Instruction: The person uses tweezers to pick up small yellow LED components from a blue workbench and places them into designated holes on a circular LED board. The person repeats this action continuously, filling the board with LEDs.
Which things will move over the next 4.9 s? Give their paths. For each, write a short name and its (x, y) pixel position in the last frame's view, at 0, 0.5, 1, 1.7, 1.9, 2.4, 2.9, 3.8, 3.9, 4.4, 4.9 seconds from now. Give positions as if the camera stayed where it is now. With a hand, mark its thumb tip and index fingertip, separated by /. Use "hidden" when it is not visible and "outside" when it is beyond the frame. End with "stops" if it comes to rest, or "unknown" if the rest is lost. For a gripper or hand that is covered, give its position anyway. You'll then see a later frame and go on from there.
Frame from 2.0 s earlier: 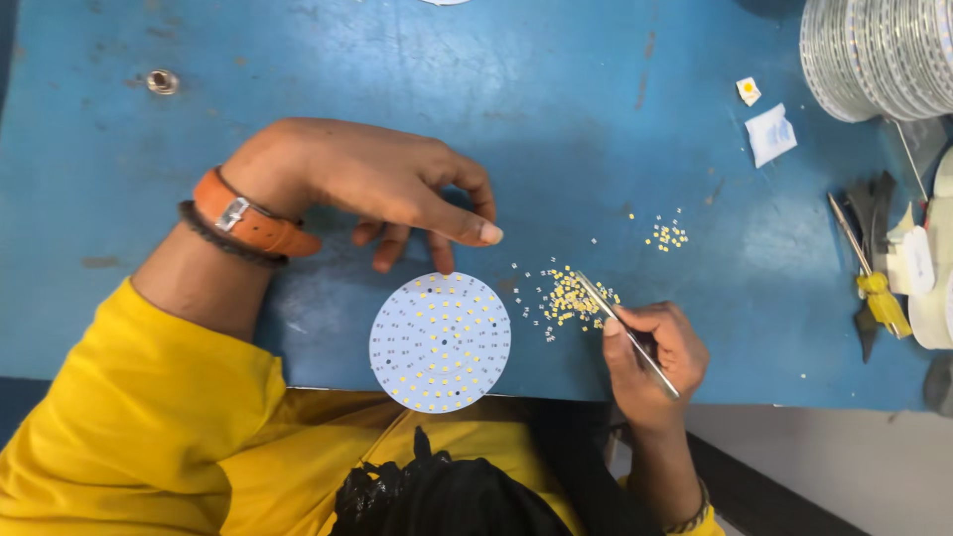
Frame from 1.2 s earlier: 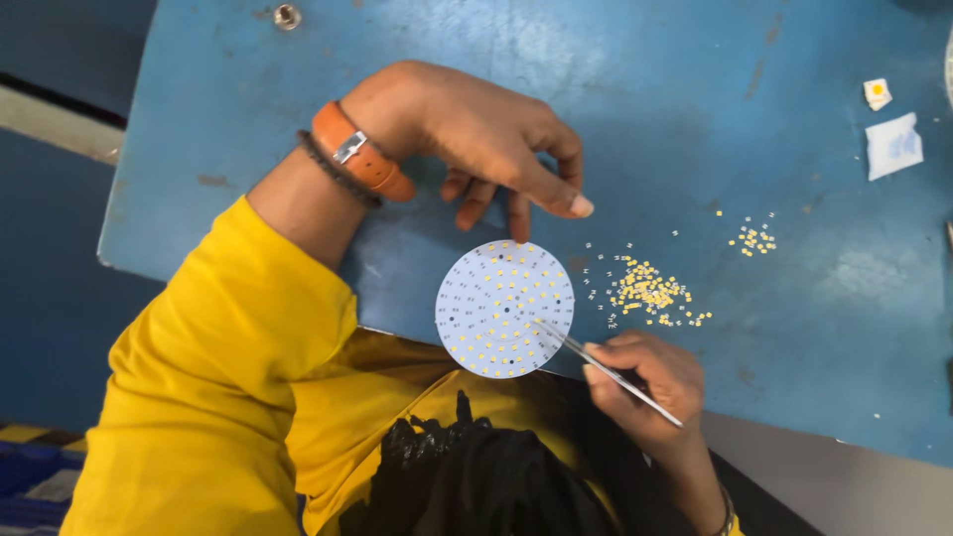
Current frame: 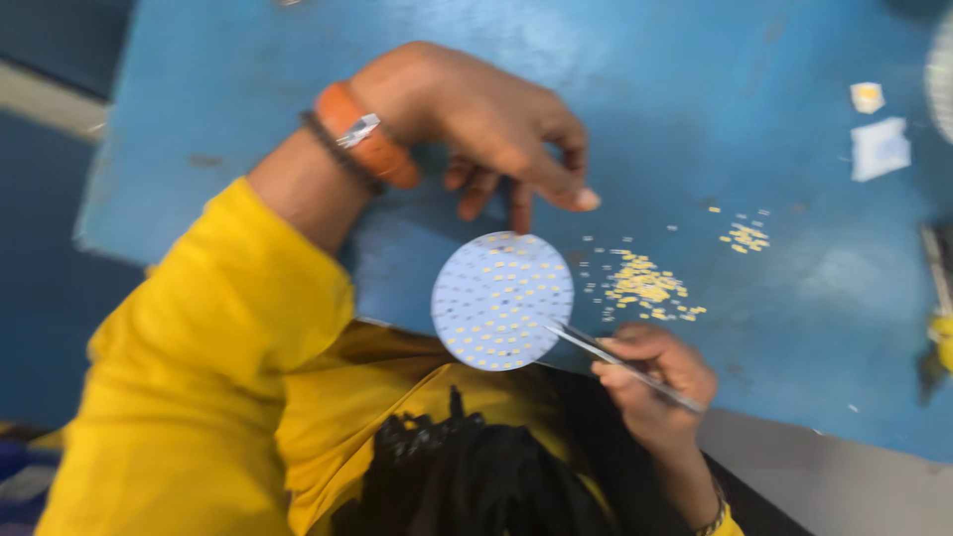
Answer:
metal tweezers: (625, 366) (830, 339) (677, 361) (670, 386) (663, 385) (669, 390) (561, 336) (682, 329) (692, 334) (663, 324) (672, 330)
small yellow LED chip: hidden hidden hidden (617, 319) (617, 319) (617, 324) (494, 279) hidden hidden hidden hidden
left hand: (595, 217)/(557, 197) (555, 215)/(531, 192) (568, 207)/(547, 195) (558, 216)/(536, 200) (550, 214)/(531, 196) (558, 219)/(539, 202) (591, 202)/(560, 191) (591, 215)/(561, 194) (583, 214)/(554, 193) stops
right hand: (606, 360)/(614, 342) (845, 357)/(822, 347) (690, 369)/(673, 362) (655, 370)/(671, 367) (644, 371)/(662, 365) (650, 375)/(665, 368) (537, 328)/(553, 318) (663, 310)/(678, 306) (672, 315)/(686, 311) (641, 310)/(661, 297) (652, 320)/(664, 310)

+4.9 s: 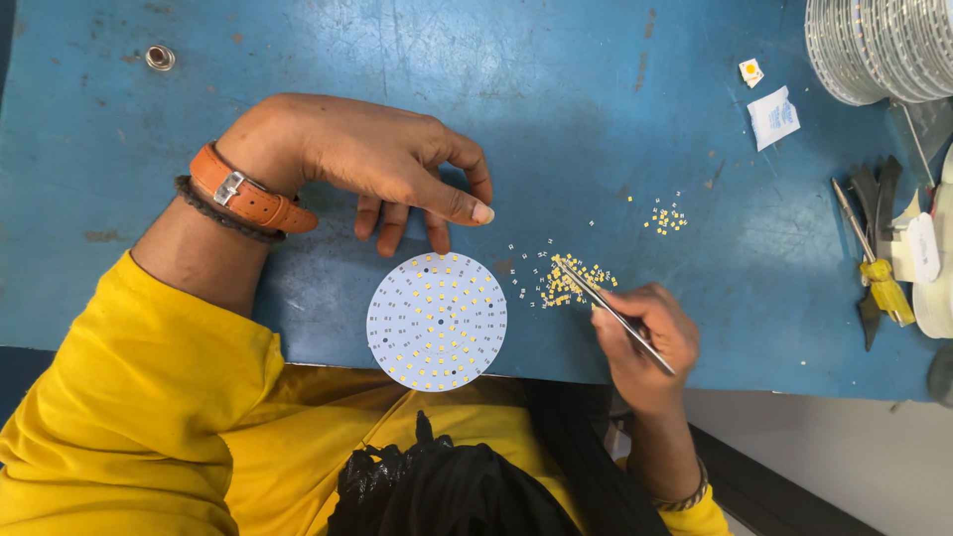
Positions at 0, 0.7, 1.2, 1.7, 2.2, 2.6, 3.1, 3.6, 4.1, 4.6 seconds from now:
metal tweezers: (616, 316) (584, 329) (504, 320) (484, 332) (628, 320) (610, 322) (607, 321) (495, 343) (498, 341) (605, 315)
small yellow LED chip: (555, 258) (512, 287) (441, 258) (429, 265) hidden hidden hidden hidden hidden hidden
small yellow LED chip: hidden hidden hidden hidden hidden hidden (563, 264) (425, 291) (427, 292) hidden
left hand: (492, 224)/(473, 208) (503, 208)/(489, 193) (510, 202)/(491, 195) (510, 208)/(490, 195) (495, 220)/(476, 207) (492, 222)/(478, 208) (494, 224)/(475, 203) (501, 209)/(486, 200) (503, 209)/(485, 200) (490, 221)/(475, 207)
right hand: (597, 309)/(607, 298) (562, 319)/(573, 313) (483, 312)/(498, 304) (460, 319)/(478, 314) (603, 303)/(620, 293) (587, 308)/(604, 297) (588, 306)/(601, 292) (473, 340)/(486, 327) (478, 346)/(488, 321) (587, 305)/(599, 292)

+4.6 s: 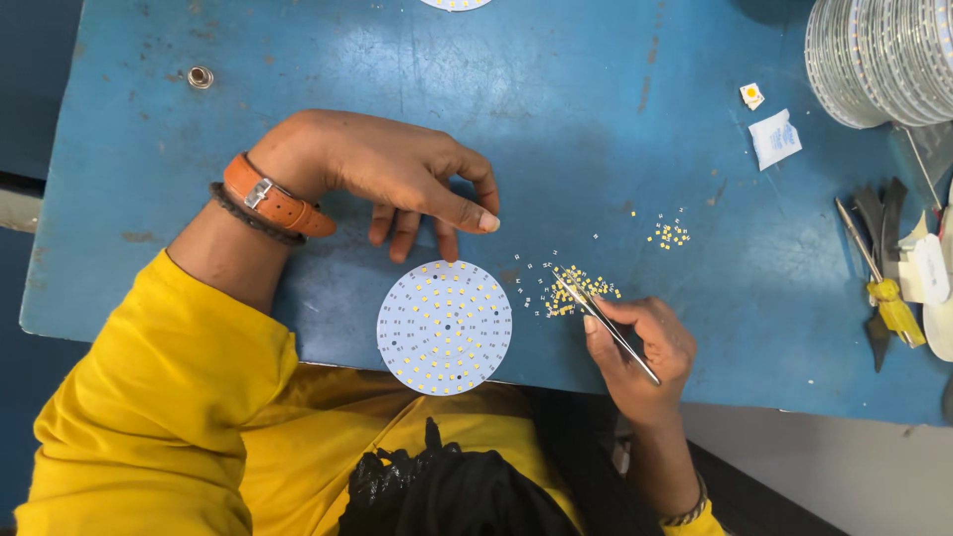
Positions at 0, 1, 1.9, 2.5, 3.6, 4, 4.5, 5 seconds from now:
metal tweezers: (608, 328) (617, 326) (575, 325) (638, 370) (630, 328) (646, 328) (644, 317) (632, 322)
small yellow LED chip: hidden (568, 274) (492, 315) hidden hidden hidden hidden hidden
left hand: (497, 232)/(482, 220) (499, 232)/(479, 218) (509, 220)/(493, 210) (509, 230)/(492, 213) (484, 239)/(481, 226) (489, 242)/(485, 226) (512, 255)/(500, 241) (509, 258)/(497, 239)
right hand: (590, 317)/(602, 305) (596, 310)/(608, 298) (563, 335)/(551, 314) (615, 363)/(618, 346) (609, 320)/(619, 303) (629, 318)/(631, 305) (625, 305)/(632, 293) (610, 314)/(617, 297)

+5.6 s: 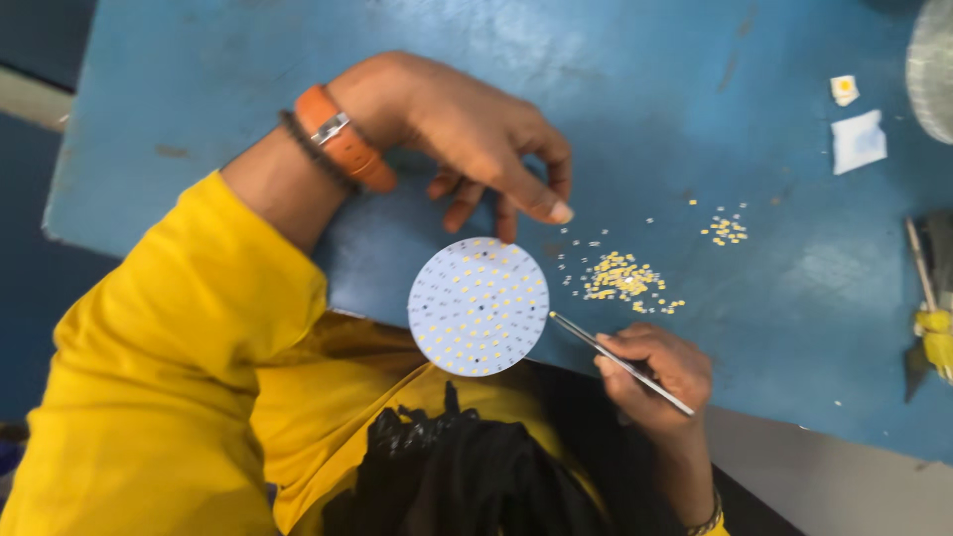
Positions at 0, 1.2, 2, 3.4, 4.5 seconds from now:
metal tweezers: (622, 363) (644, 369) (584, 383) (647, 358) (541, 334)
small yellow LED chip: hidden hidden hidden (596, 297) (473, 274)
left hand: (569, 230)/(545, 213) (555, 226)/(540, 213) (569, 221)/(546, 203) (538, 222)/(528, 210) (572, 216)/(556, 201)
right hand: (606, 358)/(610, 341) (625, 355)/(630, 340) (562, 373)/(574, 357) (623, 340)/(638, 326) (518, 323)/(531, 313)

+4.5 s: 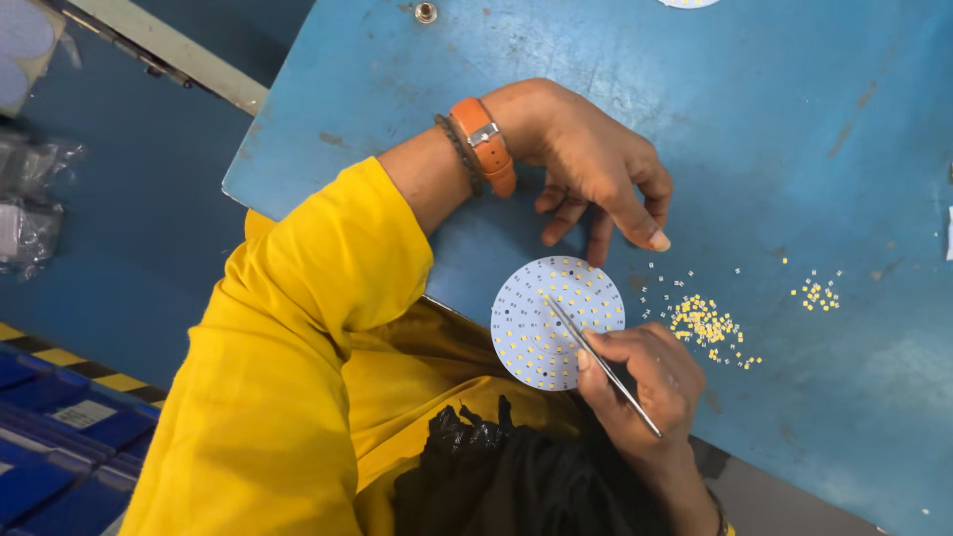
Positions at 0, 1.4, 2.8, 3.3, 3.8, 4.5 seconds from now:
metal tweezers: (603, 366) (700, 415) (633, 435) (680, 446) (678, 425) (680, 427)
small yellow LED chip: hidden (656, 339) (573, 368) hidden hidden hidden
left hand: (658, 254)/(637, 240) (631, 260)/(615, 241) (640, 252)/(623, 239) (619, 256)/(608, 239) (604, 251)/(602, 242) (613, 257)/(609, 243)
right hand: (581, 352)/(597, 344) (683, 395)/(696, 385) (610, 418)/(624, 405) (662, 425)/(675, 415) (658, 406)/(675, 397) (660, 409)/(678, 397)

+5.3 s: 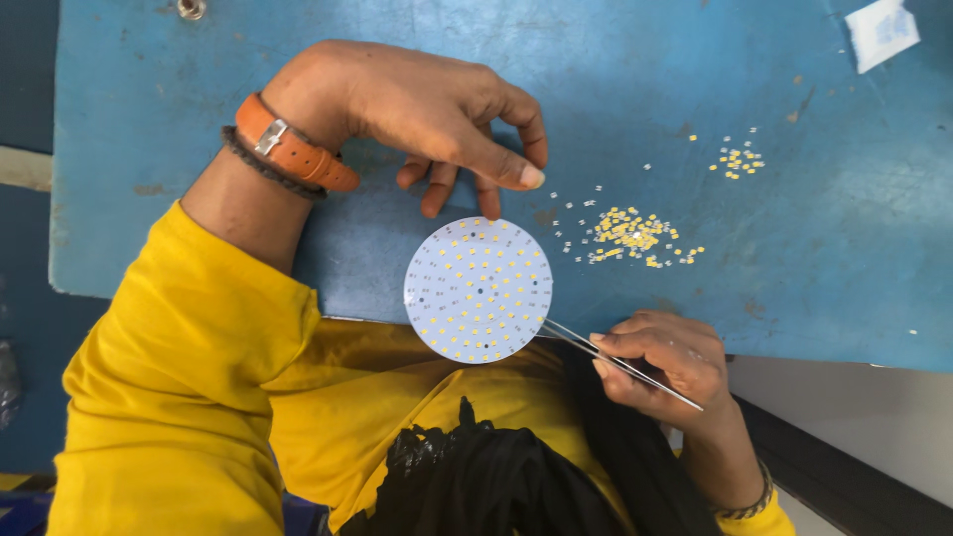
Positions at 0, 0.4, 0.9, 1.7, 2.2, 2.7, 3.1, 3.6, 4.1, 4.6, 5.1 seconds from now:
metal tweezers: (622, 365) (697, 330) (672, 337) (669, 352) (605, 391) (665, 360) (693, 334) (684, 334) (755, 332) (630, 403) (605, 382)
small yellow LED chip: hidden hidden hidden (591, 298) (537, 331) hidden hidden hidden hidden hidden hidden
small yellow LED chip: hidden hidden hidden hidden hidden hidden hidden (630, 266) (730, 300) (558, 340) (538, 315)
left hand: (540, 191)/(526, 172) (515, 195)/(523, 172) (517, 194)/(520, 175) (523, 188)/(527, 169) (532, 182)/(527, 169) (523, 188)/(529, 171) (516, 190)/(523, 174) (515, 190)/(523, 171) (520, 190)/(524, 172) (541, 178)/(535, 158) (547, 178)/(536, 160)
right hand: (597, 364)/(606, 342) (673, 315)/(687, 302) (647, 324)/(665, 309) (644, 345)/(653, 325) (580, 374)/(597, 369) (648, 340)/(663, 333) (672, 317)/(690, 309) (663, 318)/(683, 308) (778, 339)/(754, 344) (617, 389)/(623, 389) (582, 369)/(598, 355)

